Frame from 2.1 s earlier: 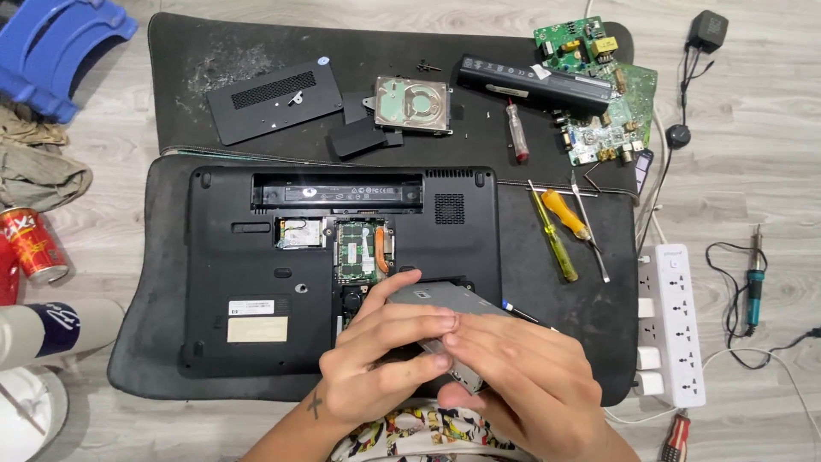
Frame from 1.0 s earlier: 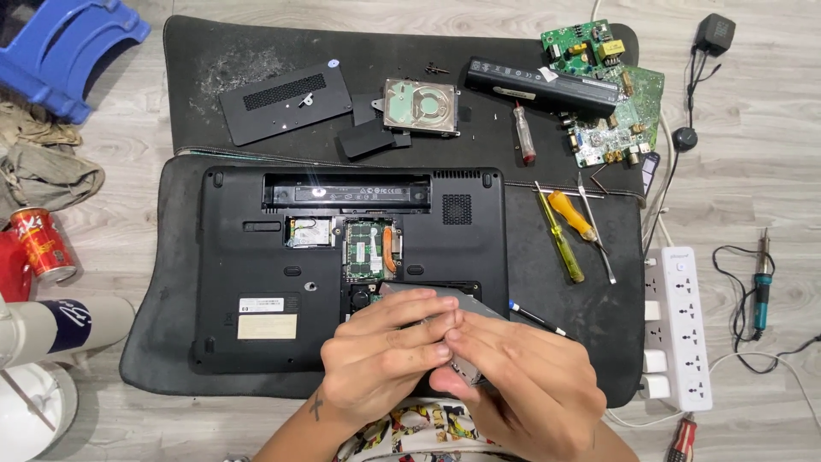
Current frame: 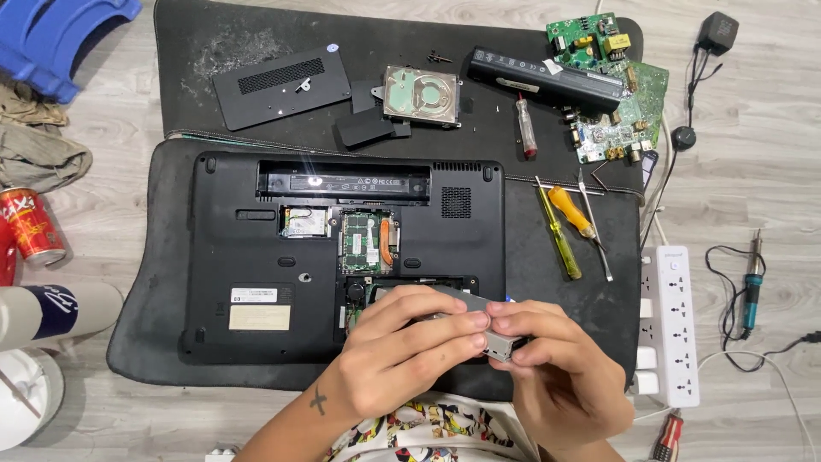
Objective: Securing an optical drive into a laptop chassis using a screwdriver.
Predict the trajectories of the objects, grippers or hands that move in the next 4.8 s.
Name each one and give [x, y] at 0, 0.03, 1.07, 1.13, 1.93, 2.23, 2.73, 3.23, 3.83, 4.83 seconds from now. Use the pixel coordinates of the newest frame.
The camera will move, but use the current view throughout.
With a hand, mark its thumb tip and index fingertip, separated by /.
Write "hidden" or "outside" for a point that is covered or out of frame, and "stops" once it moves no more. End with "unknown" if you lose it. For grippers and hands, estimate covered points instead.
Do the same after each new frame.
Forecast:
silver optical drive: [459, 321] [459, 321] [458, 298] [438, 289] [459, 287] [460, 283] [456, 302] [453, 289] [456, 293] [458, 296]
left hand: [467, 346]/[483, 337] [467, 346]/[482, 337] [401, 282]/[402, 273] [368, 267]/[370, 256] [448, 347]/[440, 295] [459, 330]/[462, 318] [464, 307]/[454, 299] [463, 303]/[447, 280] [466, 296]/[461, 284] [471, 312]/[460, 256]
right hand: [512, 353]/[518, 358] [514, 355]/[516, 358] [502, 358]/[564, 270] [527, 362]/[580, 258] [494, 327]/[480, 305] [493, 326]/[473, 310] [472, 312]/[477, 293] [477, 304]/[491, 298] [502, 293]/[492, 311] [500, 310]/[511, 291]

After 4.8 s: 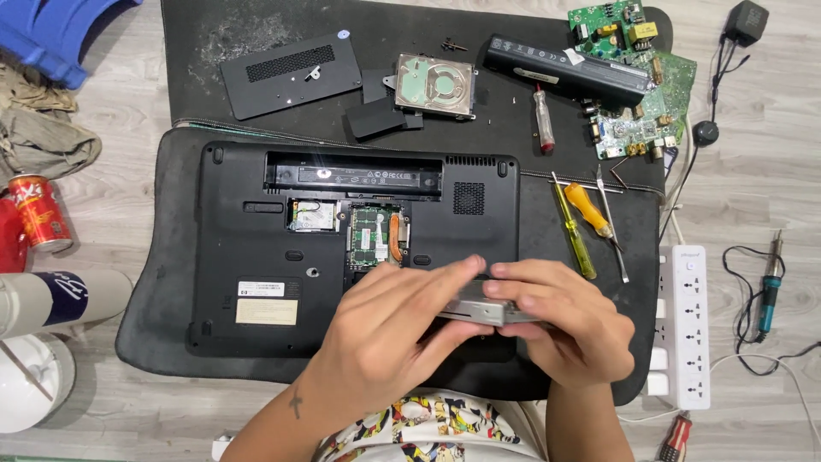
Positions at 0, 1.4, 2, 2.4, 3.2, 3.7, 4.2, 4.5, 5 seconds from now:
silver optical drive: [470, 305] [459, 275] [452, 271] [450, 273] [450, 269] [457, 261] [458, 263] [456, 264] [456, 272]
black precision screwdriver with blue cap: hidden [652, 311] [589, 304] [572, 300] [545, 305] [547, 287] [540, 294] [538, 297] [587, 324]
left hand: [484, 322]/[474, 265] [497, 289]/[489, 264] [487, 272]/[490, 263] [482, 278]/[491, 258] [489, 274]/[488, 253] [490, 267]/[470, 269] [491, 270]/[490, 249] [501, 277]/[496, 261] [507, 281]/[496, 273]
right hand: [513, 320]/[526, 301] [633, 311]/[636, 304] [576, 309]/[585, 297] [546, 309]/[596, 263] [525, 308]/[555, 310] [524, 289]/[571, 282] [529, 292]/[560, 294] [534, 293]/[560, 302] [546, 306]/[635, 340]

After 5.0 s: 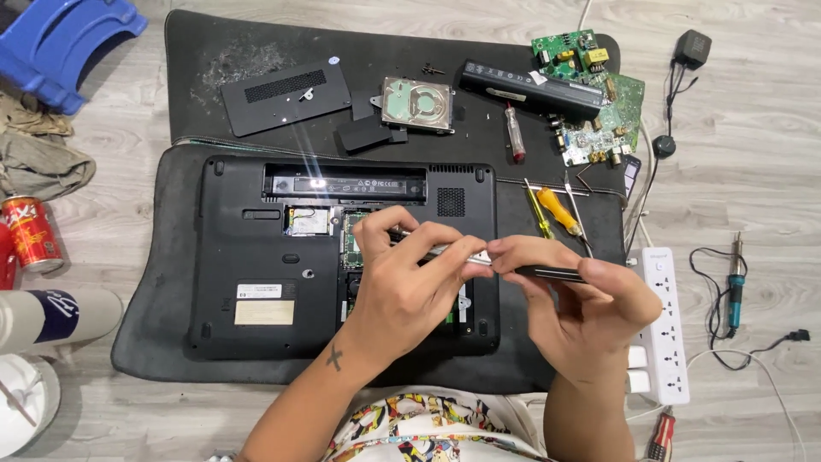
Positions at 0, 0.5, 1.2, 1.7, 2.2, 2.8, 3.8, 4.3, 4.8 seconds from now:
silver optical drive: [441, 250] [439, 257] [442, 252] [450, 245] [456, 245] [453, 245] [446, 247] [450, 245] [491, 216]
black precision screwdriver with blue cap: [549, 272] [562, 277] [545, 292] [609, 252] [578, 263] [565, 255] [534, 254] [639, 257] [581, 225]
left hand: [486, 256]/[476, 249] [486, 275]/[474, 260] [474, 263]/[470, 259] [472, 247]/[474, 260] [468, 247]/[477, 254] [471, 251]/[476, 254] [476, 252]/[471, 237] [477, 248]/[473, 244] [415, 199]/[414, 198]
right hand: [519, 272]/[585, 278] [526, 278]/[528, 257] [497, 273]/[505, 255] [586, 250]/[582, 236] [558, 267]/[522, 258] [550, 260]/[518, 262] [513, 253]/[502, 258] [612, 251]/[581, 258] [516, 239]/[563, 186]

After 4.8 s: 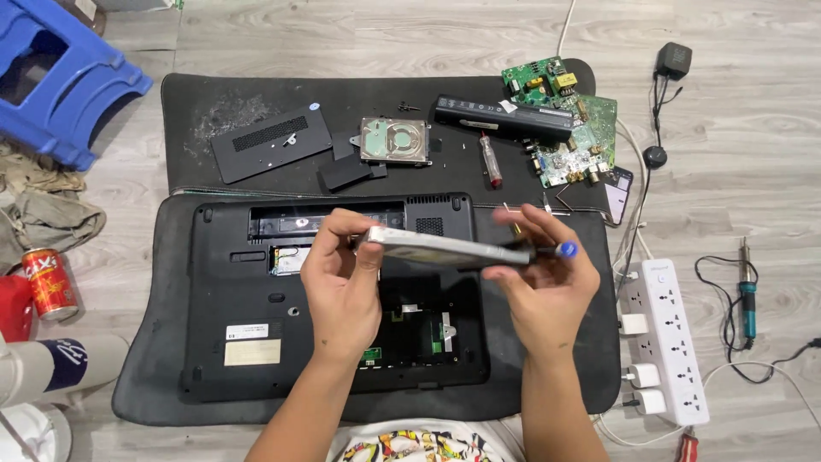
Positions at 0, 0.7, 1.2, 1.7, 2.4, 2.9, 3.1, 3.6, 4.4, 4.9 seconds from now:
silver optical drive: [449, 248] [440, 273] [449, 279] [414, 265] [422, 267] [422, 267] [424, 265] [426, 263] stops
black precision screwdriver with blue cap: [541, 250] [529, 286] [558, 301] [562, 288] [509, 294] [510, 294] [511, 295] [510, 295] [510, 299] [552, 285]
left hand: [371, 238]/[374, 235] [395, 276]/[391, 269] [409, 271]/[407, 262] [414, 224]/[414, 227] [442, 226]/[431, 210] [441, 227]/[430, 214] [445, 226]/[434, 214] [448, 226]/[435, 211] [444, 229]/[438, 210] [296, 137]/[304, 143]
right hand: [479, 268]/[522, 212] [479, 284]/[487, 270] [497, 280]/[499, 265] [537, 281]/[539, 256] [475, 296]/[480, 269] [474, 295]/[481, 271] [474, 296]/[482, 270] [473, 296]/[482, 270] [470, 302]/[483, 275] [537, 284]/[539, 265]

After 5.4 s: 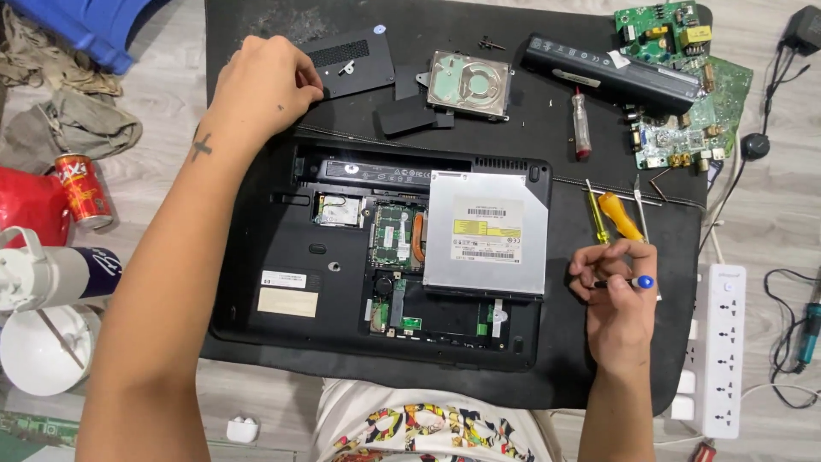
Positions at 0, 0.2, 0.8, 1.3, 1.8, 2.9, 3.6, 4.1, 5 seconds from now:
black precision screwdriver with blue cap: [621, 282] [616, 281] [695, 264] [645, 266] [640, 269] [640, 267] [641, 277] [643, 265] [580, 161]
left hand: [310, 94]/[316, 99] [307, 88]/[316, 98] [486, 192]/[491, 191] [539, 230]/[545, 231] [545, 223]/[550, 224] [539, 226]/[547, 226] [547, 233]/[552, 230] [544, 236]/[547, 208] [507, 305]/[511, 188]
right hand: [611, 280]/[612, 261] [607, 276]/[611, 258] [704, 261]/[688, 255] [641, 273]/[640, 263] [626, 269]/[634, 263] [629, 263]/[636, 263] [628, 276]/[639, 271] [642, 269]/[644, 263] [567, 157]/[574, 160]

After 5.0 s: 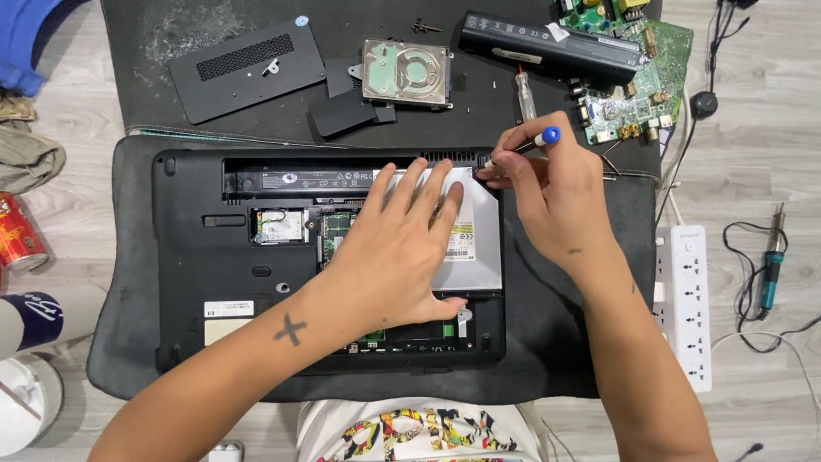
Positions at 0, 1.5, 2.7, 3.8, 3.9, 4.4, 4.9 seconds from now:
black precision screwdriver with blue cap: [520, 150] [485, 151] [488, 151] [488, 153] stops
right hand: [506, 148]/[515, 150] [476, 156]/[474, 110] [481, 151]/[463, 123] [463, 149]/[474, 134] [469, 148]/[473, 125] [482, 150]/[466, 129] [481, 152]/[468, 137]

